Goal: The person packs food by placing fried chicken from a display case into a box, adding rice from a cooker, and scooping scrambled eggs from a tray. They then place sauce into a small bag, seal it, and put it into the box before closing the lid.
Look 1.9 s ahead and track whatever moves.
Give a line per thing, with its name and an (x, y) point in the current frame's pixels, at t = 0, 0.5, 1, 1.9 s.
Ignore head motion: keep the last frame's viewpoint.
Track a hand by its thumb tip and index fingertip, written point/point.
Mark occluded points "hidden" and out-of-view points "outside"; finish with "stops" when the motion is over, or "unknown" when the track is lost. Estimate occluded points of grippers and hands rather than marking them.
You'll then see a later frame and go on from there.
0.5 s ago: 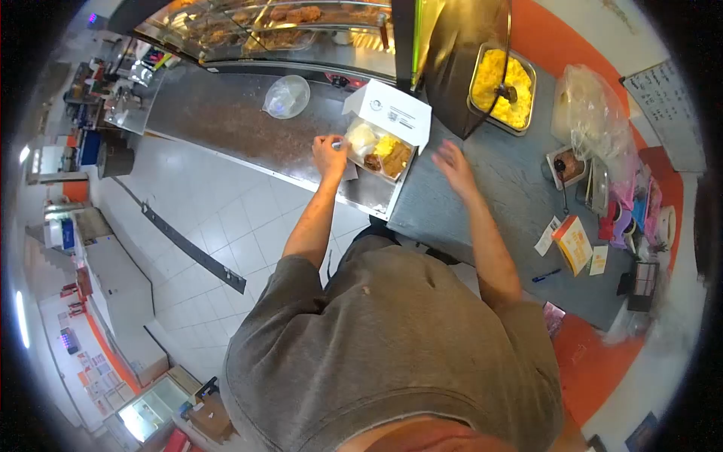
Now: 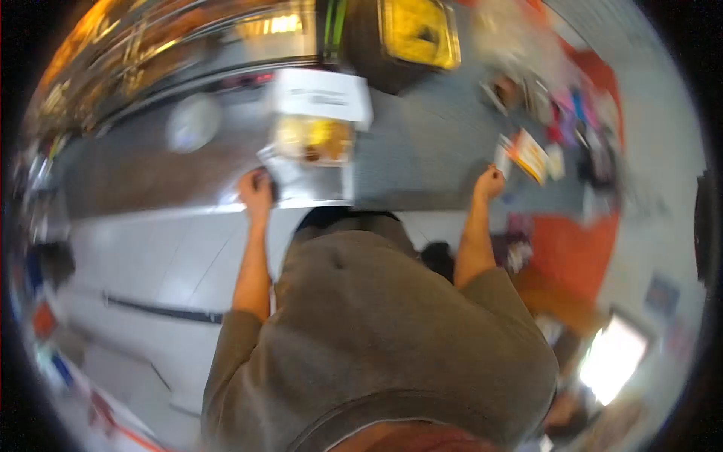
blue pen: (507, 198) (508, 192) (354, 195) (379, 184)
left hand: (264, 177)/(259, 173) (272, 189)/(264, 184) (288, 183)/(271, 167) (279, 188)/(266, 164)
right hand: (486, 164)/(486, 166) (512, 186)/(513, 188) (351, 184)/(341, 186) (380, 186)/(385, 174)

